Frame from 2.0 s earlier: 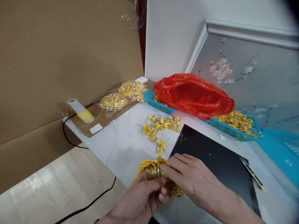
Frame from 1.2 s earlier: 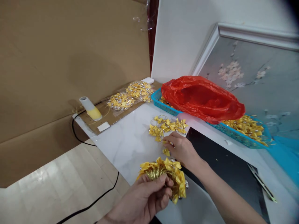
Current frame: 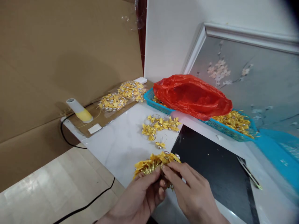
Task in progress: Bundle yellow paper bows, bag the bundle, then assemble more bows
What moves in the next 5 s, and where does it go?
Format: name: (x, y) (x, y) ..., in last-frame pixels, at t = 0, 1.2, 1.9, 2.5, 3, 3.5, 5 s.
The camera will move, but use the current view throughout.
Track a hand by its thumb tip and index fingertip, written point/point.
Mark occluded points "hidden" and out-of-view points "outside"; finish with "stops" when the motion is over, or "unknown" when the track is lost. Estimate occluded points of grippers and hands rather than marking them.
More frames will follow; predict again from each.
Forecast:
bundle of yellow bows with gold loops: (155, 167) (155, 169) (159, 163) (153, 164) (148, 164) (143, 163) (147, 158)
yellow bow with bell: hidden (152, 137) (152, 137) (152, 137) (152, 137) (152, 137) (160, 152)
left hand: (160, 169)/(165, 166) (158, 168)/(160, 170) (168, 167)/(167, 167) (166, 168)/(165, 172) (158, 169)/(160, 169) (149, 165)/(151, 165) (155, 161)/(156, 161)
right hand: (177, 175)/(164, 169) (168, 139)/(169, 142) (173, 174)/(162, 168) (173, 179)/(160, 171) (167, 171)/(155, 166) (157, 137)/(158, 138) (164, 162)/(155, 161)

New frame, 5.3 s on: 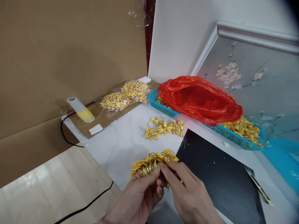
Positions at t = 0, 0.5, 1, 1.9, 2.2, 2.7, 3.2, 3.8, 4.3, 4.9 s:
bundle of yellow bows with gold loops: (153, 164) (147, 166) (143, 169) (153, 166) (153, 166) (152, 169) (155, 168) (156, 168) (154, 169) (153, 168)
yellow bow with bell: (150, 134) (150, 134) (157, 141) (183, 159) hidden hidden hidden hidden hidden hidden
yellow bow with bell: hidden hidden hidden (184, 145) (184, 145) (184, 145) (184, 145) (197, 138) hidden hidden
left hand: (161, 170)/(162, 168) (150, 170)/(152, 168) (147, 174)/(149, 170) (157, 172)/(161, 167) (163, 173)/(164, 172) (168, 177)/(167, 182) (160, 172)/(164, 171) (161, 172)/(165, 171) (163, 174)/(167, 172) (165, 174)/(165, 170)
right hand: (175, 175)/(161, 166) (173, 144)/(167, 144) (169, 138)/(165, 140) (188, 159)/(181, 155) (177, 181)/(162, 162) (173, 185)/(157, 164) (190, 169)/(186, 159) (193, 144)/(192, 145) (178, 172)/(167, 170) (177, 179)/(162, 164)

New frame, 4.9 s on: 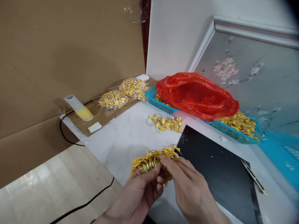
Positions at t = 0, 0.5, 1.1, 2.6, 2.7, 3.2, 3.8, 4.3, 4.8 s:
bundle of yellow bows with gold loops: (151, 162) (148, 166) (144, 157) (149, 162) (147, 162) (138, 162) (153, 165) (157, 167) (154, 163)
yellow bow with bell: hidden hidden hidden (160, 128) (160, 128) (159, 128) (182, 156) (185, 153) hidden
left hand: (162, 168)/(163, 165) (164, 172)/(163, 171) (146, 161)/(149, 155) (163, 170)/(162, 168) (161, 168)/(160, 170) (143, 166)/(145, 161) (160, 169)/(163, 166) (162, 171)/(166, 169) (166, 168)/(166, 167)
right hand: (174, 172)/(159, 158) (170, 171)/(155, 156) (182, 156)/(178, 159) (168, 176)/(153, 166) (167, 178)/(150, 169) (158, 137)/(155, 136) (185, 148)/(182, 144) (189, 151)/(184, 146) (178, 172)/(164, 160)

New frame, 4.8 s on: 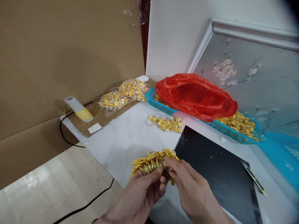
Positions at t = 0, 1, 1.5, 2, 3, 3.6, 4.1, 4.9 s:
bundle of yellow bows with gold loops: (154, 163) (145, 163) (145, 159) (149, 168) (146, 170) (139, 166) (138, 162) (141, 166)
yellow bow with bell: hidden (171, 125) (175, 145) (171, 184) hidden hidden hidden hidden
yellow bow with bell: hidden (152, 120) (152, 120) (152, 120) (152, 120) (152, 120) (152, 121) (177, 159)
left hand: (165, 168)/(166, 167) (149, 166)/(152, 163) (149, 163)/(151, 160) (161, 171)/(160, 174) (159, 174)/(157, 176) (148, 174)/(147, 169) (141, 166)/(143, 162) (149, 168)/(151, 168)
right hand: (177, 172)/(163, 160) (166, 124)/(165, 123) (182, 140)/(176, 142) (163, 167)/(165, 178) (160, 168)/(152, 173) (152, 162)/(142, 158) (151, 129)/(148, 129) (183, 153)/(170, 159)

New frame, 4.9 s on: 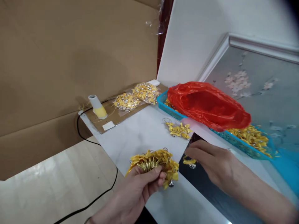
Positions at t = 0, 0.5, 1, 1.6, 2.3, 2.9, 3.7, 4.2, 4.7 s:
bundle of yellow bows with gold loops: (155, 165) (168, 178) (169, 179) (166, 173) (150, 168) (181, 177) (181, 171) (179, 171) (179, 169)
yellow bow with bell: hidden (177, 126) (177, 126) (171, 124) (165, 120) (207, 153) hidden hidden hidden
left hand: (162, 167)/(164, 168) (184, 187)/(183, 190) (187, 195)/(182, 193) (172, 175)/(170, 176) (156, 170)/(154, 171) (191, 181)/(189, 182) (196, 181)/(197, 181) (193, 181)/(193, 175) (186, 176)/(184, 172)
right hand: (198, 157)/(185, 162) (184, 190)/(187, 195) (180, 188)/(181, 192) (171, 121)/(169, 123) (170, 120)/(167, 118) (203, 145)/(197, 143) (207, 186)/(187, 170) (201, 189)/(189, 160) (203, 184)/(193, 169)

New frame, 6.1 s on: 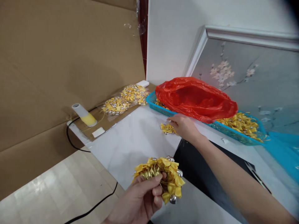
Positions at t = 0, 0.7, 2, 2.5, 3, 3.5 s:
bundle of yellow bows with gold loops: (160, 174) (155, 173) (155, 169) (147, 170) (148, 170) (167, 173)
yellow bow with bell: (170, 129) (174, 142) hidden hidden hidden hidden
yellow bow with bell: hidden (164, 128) (164, 128) (164, 128) (178, 145) hidden
left hand: (162, 174)/(164, 175) (158, 174)/(161, 174) (166, 173)/(165, 172) (150, 173)/(153, 173) (153, 172)/(156, 172) (180, 179)/(179, 177)
right hand: (172, 122)/(167, 120) (176, 132)/(180, 138) (177, 178)/(163, 176) (169, 135)/(167, 132) (178, 141)/(174, 137) (192, 187)/(176, 170)

